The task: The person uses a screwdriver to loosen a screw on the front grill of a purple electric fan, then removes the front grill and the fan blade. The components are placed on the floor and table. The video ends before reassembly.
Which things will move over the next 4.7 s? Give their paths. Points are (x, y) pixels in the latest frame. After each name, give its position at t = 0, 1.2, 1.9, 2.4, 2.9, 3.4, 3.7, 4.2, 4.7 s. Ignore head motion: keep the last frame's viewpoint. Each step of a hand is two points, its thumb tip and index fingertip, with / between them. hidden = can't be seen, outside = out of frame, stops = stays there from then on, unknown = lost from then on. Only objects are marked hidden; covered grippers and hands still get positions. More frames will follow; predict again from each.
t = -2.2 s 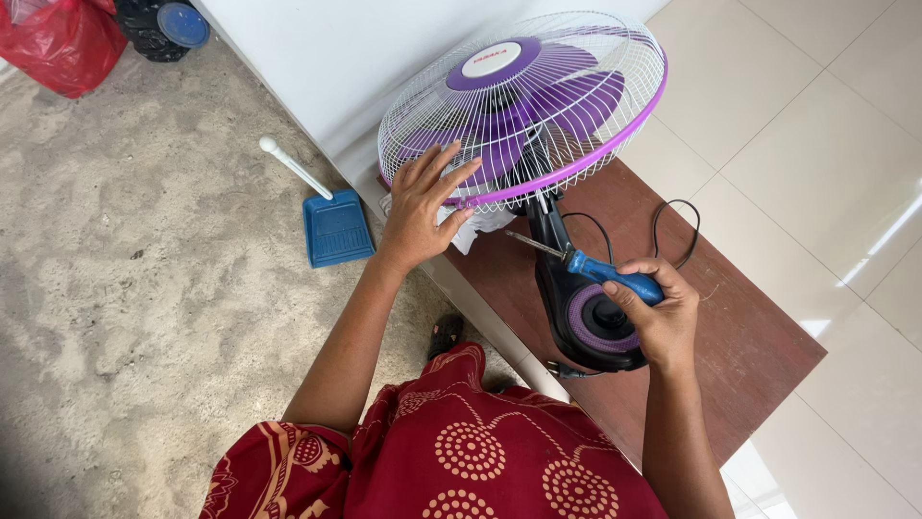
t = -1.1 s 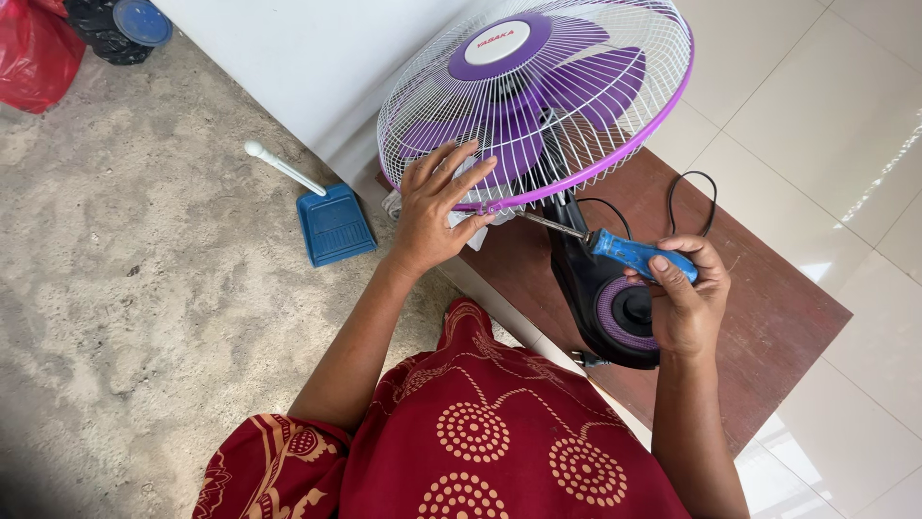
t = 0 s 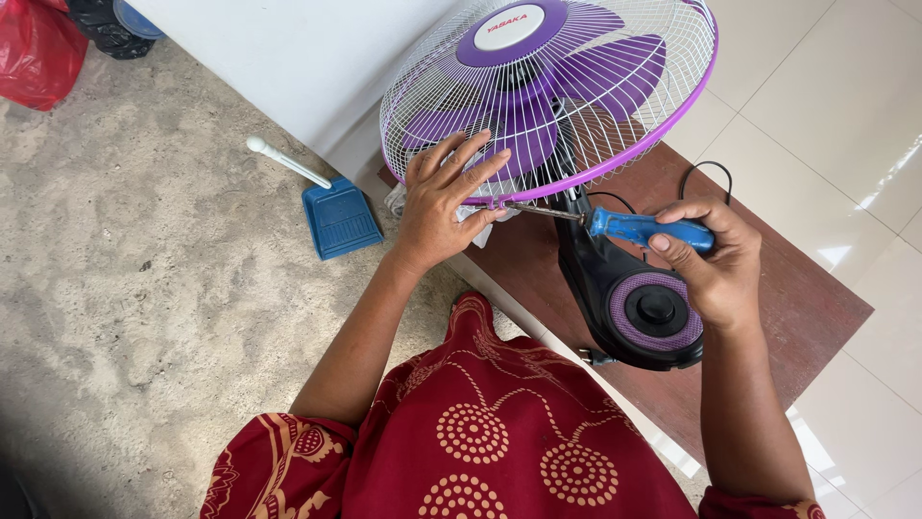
blue-handled screwdriver: (614, 223) (612, 190) (610, 199) (613, 192) (612, 202) (612, 207) (615, 197) (612, 209) (613, 200)
left hand: (506, 218)/(505, 161) (510, 211)/(519, 171) (507, 212)/(516, 175) (507, 214)/(519, 178) (499, 209)/(525, 179) stops
right hand: (652, 234)/(661, 219) (659, 172)/(658, 166) (647, 194)/(653, 171) (641, 198)/(658, 164) (645, 212)/(652, 189) (653, 211)/(651, 197) (654, 207)/(662, 171) (644, 210)/(664, 172) (650, 205)/(669, 170)

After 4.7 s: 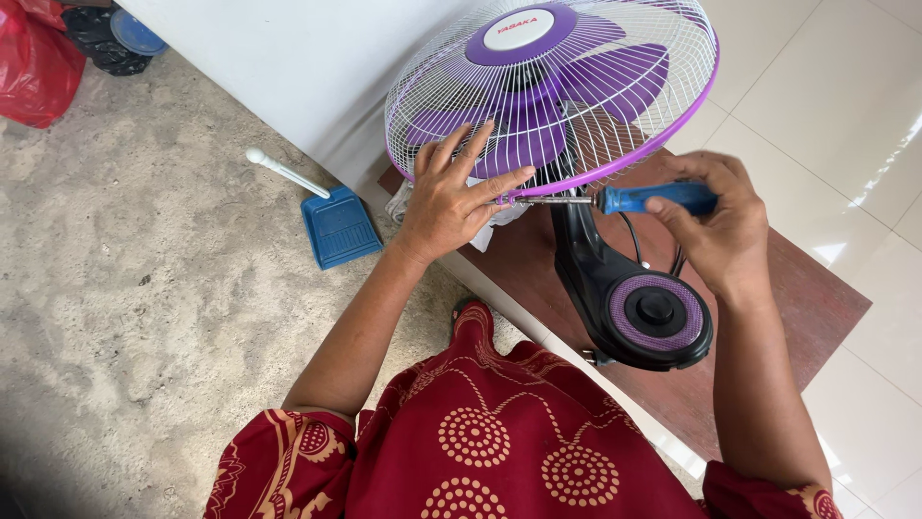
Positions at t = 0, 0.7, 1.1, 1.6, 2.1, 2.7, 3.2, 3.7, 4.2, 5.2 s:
blue-handled screwdriver: (615, 200) (634, 203) (633, 204) (629, 199) (621, 202) (621, 195) (619, 203) (614, 209) stops
right hand: (652, 204)/(670, 169) (667, 193)/(706, 156) (694, 206)/(697, 193) (699, 176)/(690, 169) (675, 192)/(681, 185) (673, 199)/(693, 166) (683, 191)/(679, 174) (666, 199)/(656, 192) (641, 221)/(661, 189) (627, 223)/(645, 198)

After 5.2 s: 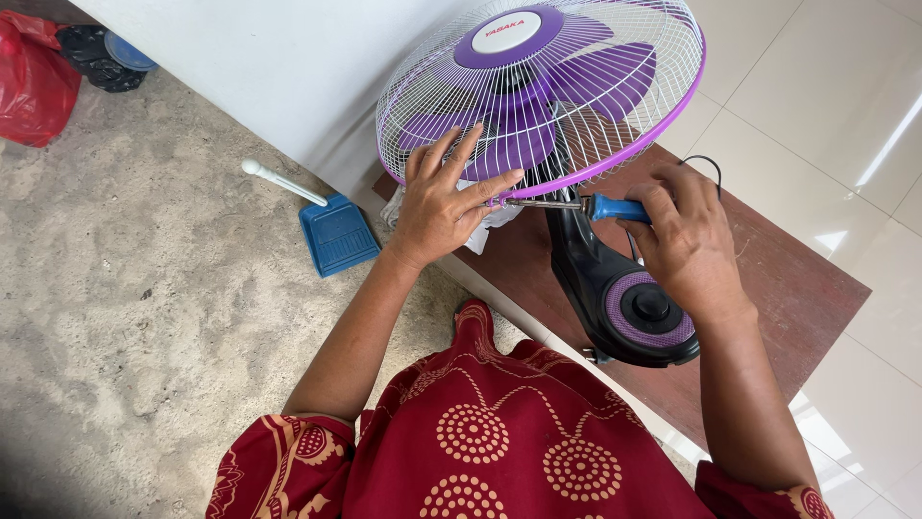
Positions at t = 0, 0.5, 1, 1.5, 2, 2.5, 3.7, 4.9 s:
left hand: (498, 204)/(520, 177) (495, 204)/(519, 179) (495, 203)/(518, 179) (495, 203)/(517, 177) (492, 203)/(516, 178) (490, 203)/(514, 181) (495, 205)/(518, 180) (507, 217)/(498, 155)
right hand: (618, 220)/(635, 195) (632, 217)/(639, 195) (627, 195)/(634, 173) (608, 226)/(630, 201) (603, 204)/(614, 182) (600, 221)/(611, 186) (624, 187)/(604, 175) (621, 240)/(625, 212)

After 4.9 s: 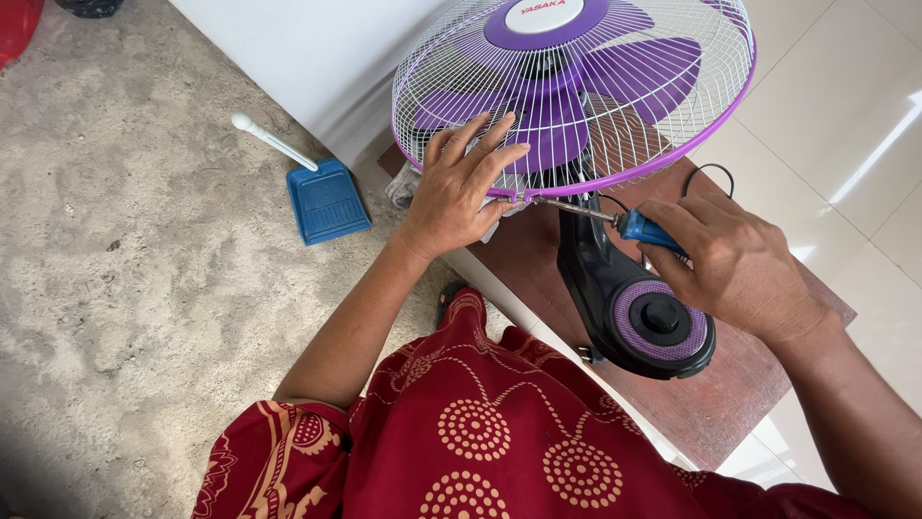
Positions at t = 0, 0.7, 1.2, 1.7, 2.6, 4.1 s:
blue-handled screwdriver: (634, 226) (631, 231) (626, 211) (640, 210) (636, 204) (643, 200)
right hand: (642, 248)/(648, 220) (635, 261)/(635, 224) (672, 207)/(684, 210) (652, 228)/(650, 199) (681, 192)/(670, 189) (661, 195)/(670, 172)

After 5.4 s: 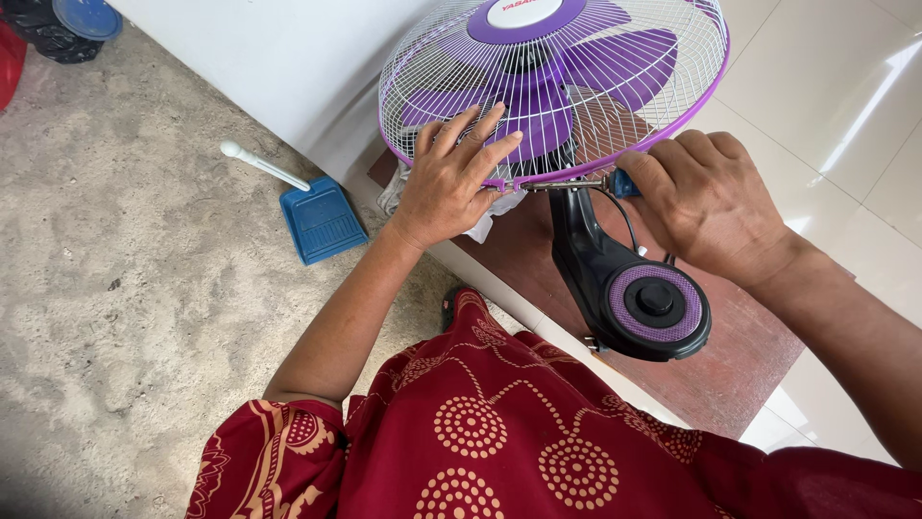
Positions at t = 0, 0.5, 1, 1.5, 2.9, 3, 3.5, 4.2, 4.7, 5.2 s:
blue-handled screwdriver: (621, 183) (627, 175) (648, 205) (775, 234) (713, 303) stops
left hand: (506, 195)/(518, 137) (504, 192)/(518, 137) (507, 194)/(514, 131) (499, 181)/(516, 126) (502, 159)/(523, 129) (501, 161)/(524, 135) (514, 179)/(532, 148) (518, 179)/(543, 156) (533, 196)/(530, 118) (529, 133)/(530, 109)
right hand: (628, 189)/(640, 163) (645, 176)/(634, 173) (635, 213)/(647, 192) (726, 240)/(755, 236) (707, 226)/(716, 215) (701, 211)/(711, 198) (642, 125)/(680, 91) (670, 133)/(707, 112) (657, 143)/(687, 121) (666, 133)/(672, 123)

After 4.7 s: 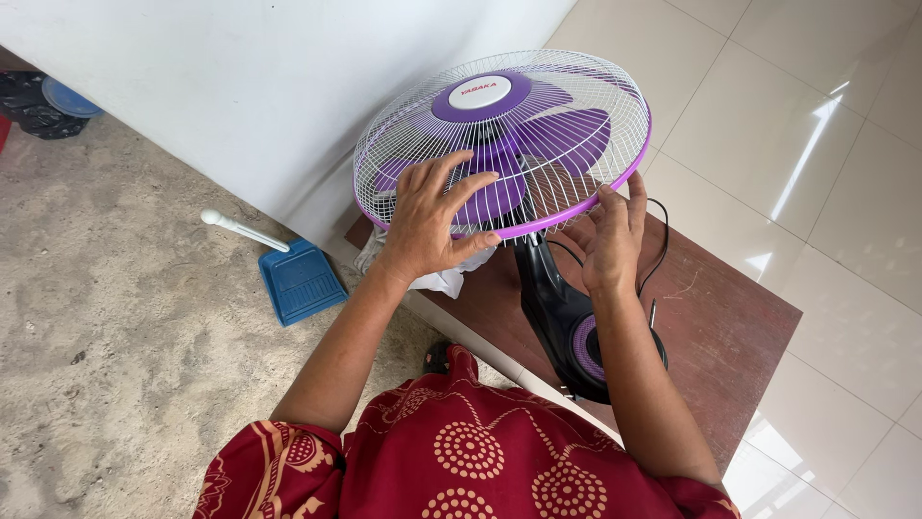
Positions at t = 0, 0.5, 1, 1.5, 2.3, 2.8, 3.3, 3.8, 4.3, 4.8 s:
left hand: (500, 241)/(494, 175) (494, 187)/(494, 166) (494, 188)/(475, 184) (488, 205)/(478, 203) (494, 195)/(483, 198) (487, 189)/(479, 189) (504, 221)/(475, 187) (500, 245)/(485, 167) (506, 236)/(512, 165) (536, 221)/(516, 211)
right hand: (605, 193)/(630, 173) (611, 184)/(617, 175) (610, 185)/(618, 177) (628, 189)/(615, 184) (588, 235)/(629, 176) (535, 228)/(526, 220) (530, 222)/(523, 214) (535, 234)/(545, 215) (542, 222)/(565, 207) (541, 216)/(561, 214)

